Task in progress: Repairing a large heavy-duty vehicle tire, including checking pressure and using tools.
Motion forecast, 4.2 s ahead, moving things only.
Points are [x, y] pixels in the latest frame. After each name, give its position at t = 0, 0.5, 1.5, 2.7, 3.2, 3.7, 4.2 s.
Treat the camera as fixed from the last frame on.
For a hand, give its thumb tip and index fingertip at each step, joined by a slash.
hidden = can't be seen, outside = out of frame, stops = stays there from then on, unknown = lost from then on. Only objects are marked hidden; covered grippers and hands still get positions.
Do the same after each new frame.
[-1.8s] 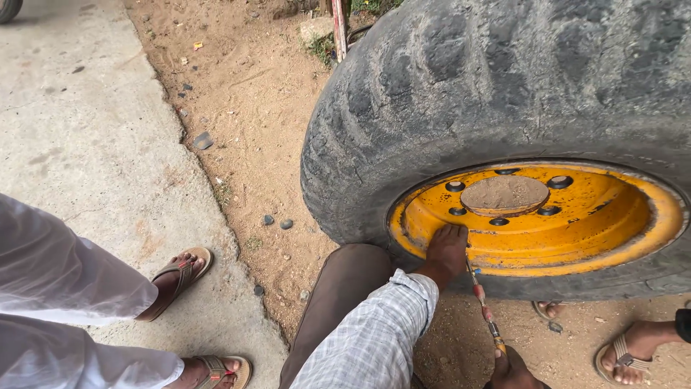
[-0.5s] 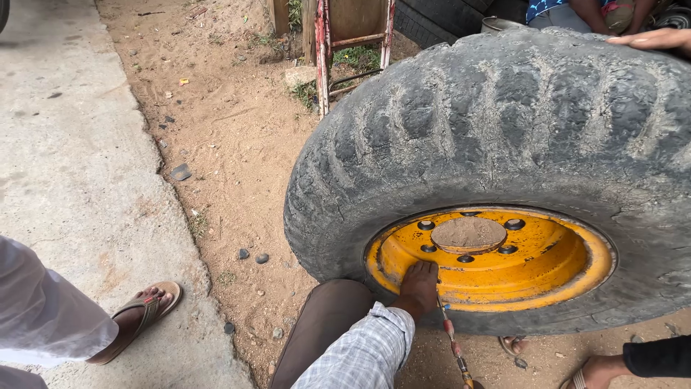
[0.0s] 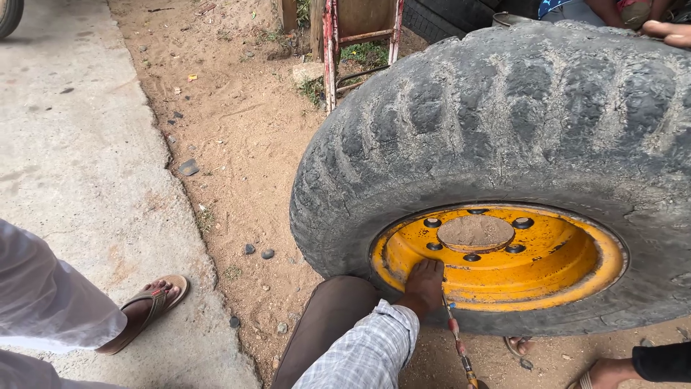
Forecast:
large black tire on yellow rim: [491, 184] [491, 184] [491, 184] [470, 259] [464, 231] [585, 213] [588, 244]
yellow air hose with inflator nozzle: [462, 352] [468, 365] outside hidden hidden hidden hidden
left hand: [438, 288]/[440, 263] [444, 290]/[448, 268] [480, 332]/[490, 296] [518, 187]/[501, 173] [531, 140]/[511, 130] [591, 55]/[559, 42] [593, 42]/[557, 22]

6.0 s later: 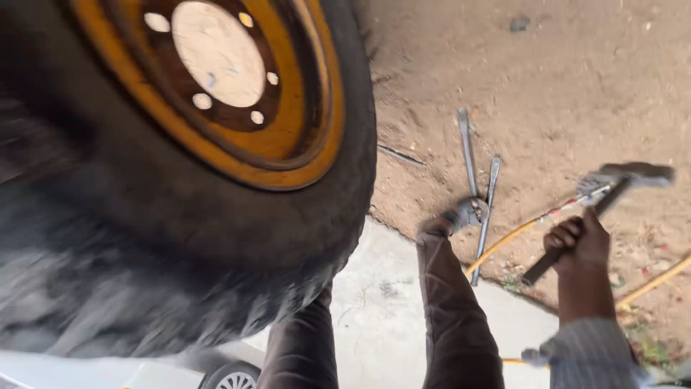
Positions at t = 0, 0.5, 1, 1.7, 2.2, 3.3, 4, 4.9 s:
metal sledge hammer: [605, 203] [653, 167] outside [500, 87] hidden [430, 195] hidden hidden
right hand: [592, 201]/[580, 211] [540, 188]/[513, 203] outside [499, 133]/[470, 184] [521, 385]/outside [446, 191]/[433, 209] outside [62, 258]/[154, 104]

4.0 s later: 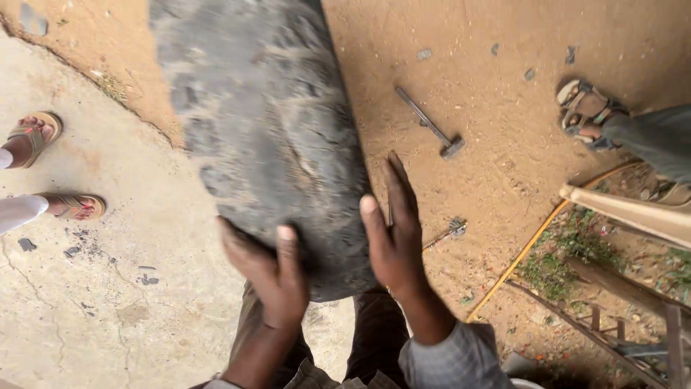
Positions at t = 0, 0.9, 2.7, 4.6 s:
large black tire on yellow rim: [275, 140] [227, 106] [348, 103] hidden
left hand: [289, 231]/[222, 219] [334, 35]/outside [241, 0]/outside [396, 229]/[384, 207]
right hand: [373, 199]/[392, 163] [407, 189]/[438, 158] unknown

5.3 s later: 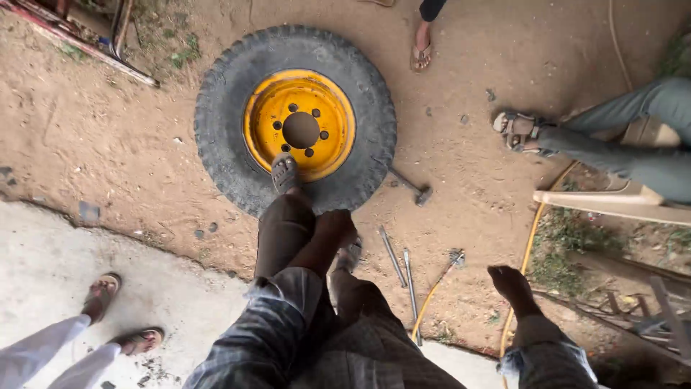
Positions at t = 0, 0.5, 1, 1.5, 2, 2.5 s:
left hand: [356, 229]/[347, 221] [354, 216]/[343, 201] [234, 332]/[226, 326] [254, 354]/[241, 350] [210, 362]/[199, 372] [278, 275]/[269, 266]
right hand: [478, 266]/[481, 265] [444, 320]/[441, 319] [458, 310]/[456, 309] [433, 303]/[430, 302] [409, 308]/[407, 305] [394, 350]/[392, 351]

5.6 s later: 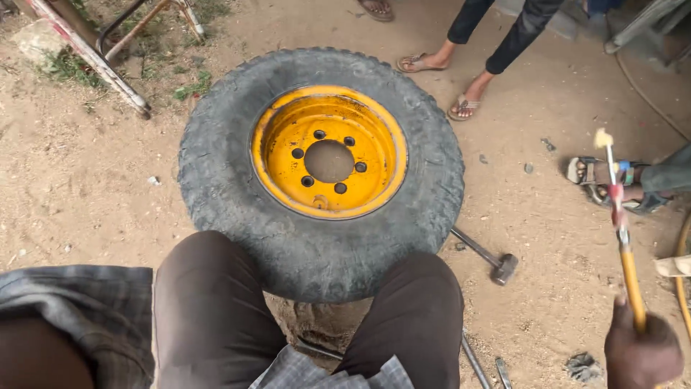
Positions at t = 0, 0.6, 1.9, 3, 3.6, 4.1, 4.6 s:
yellow air hose with inflator nozzle: [623, 232] [405, 161] [378, 199] [361, 213] [346, 214] [360, 206] [351, 214]
right hand: [615, 312]/[621, 330] [462, 194]/[485, 197] [385, 161]/[385, 184] [364, 183]/[370, 200] unknown

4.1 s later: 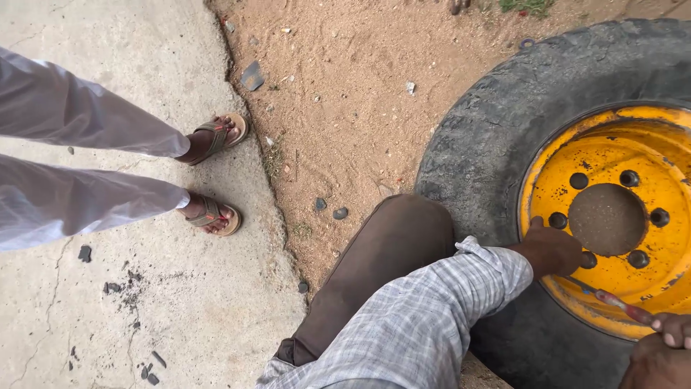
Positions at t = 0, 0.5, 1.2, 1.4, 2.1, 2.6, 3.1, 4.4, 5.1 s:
yellow air hose with inflator nozzle: [646, 318] [635, 328] [666, 374] [671, 377] [675, 375] [657, 372] [642, 363] [637, 292] [633, 309]
left hand: [591, 264]/[574, 261] [579, 273]/[566, 270] [575, 297]/[586, 285] [580, 302]/[590, 286] [590, 308]/[589, 295] [581, 310]/[590, 290] [570, 309]/[566, 283] [586, 251]/[574, 248] [591, 258]/[579, 253]
right hand: [685, 340]/[674, 349] outside/[678, 364] outside outside outside outside outside unknown

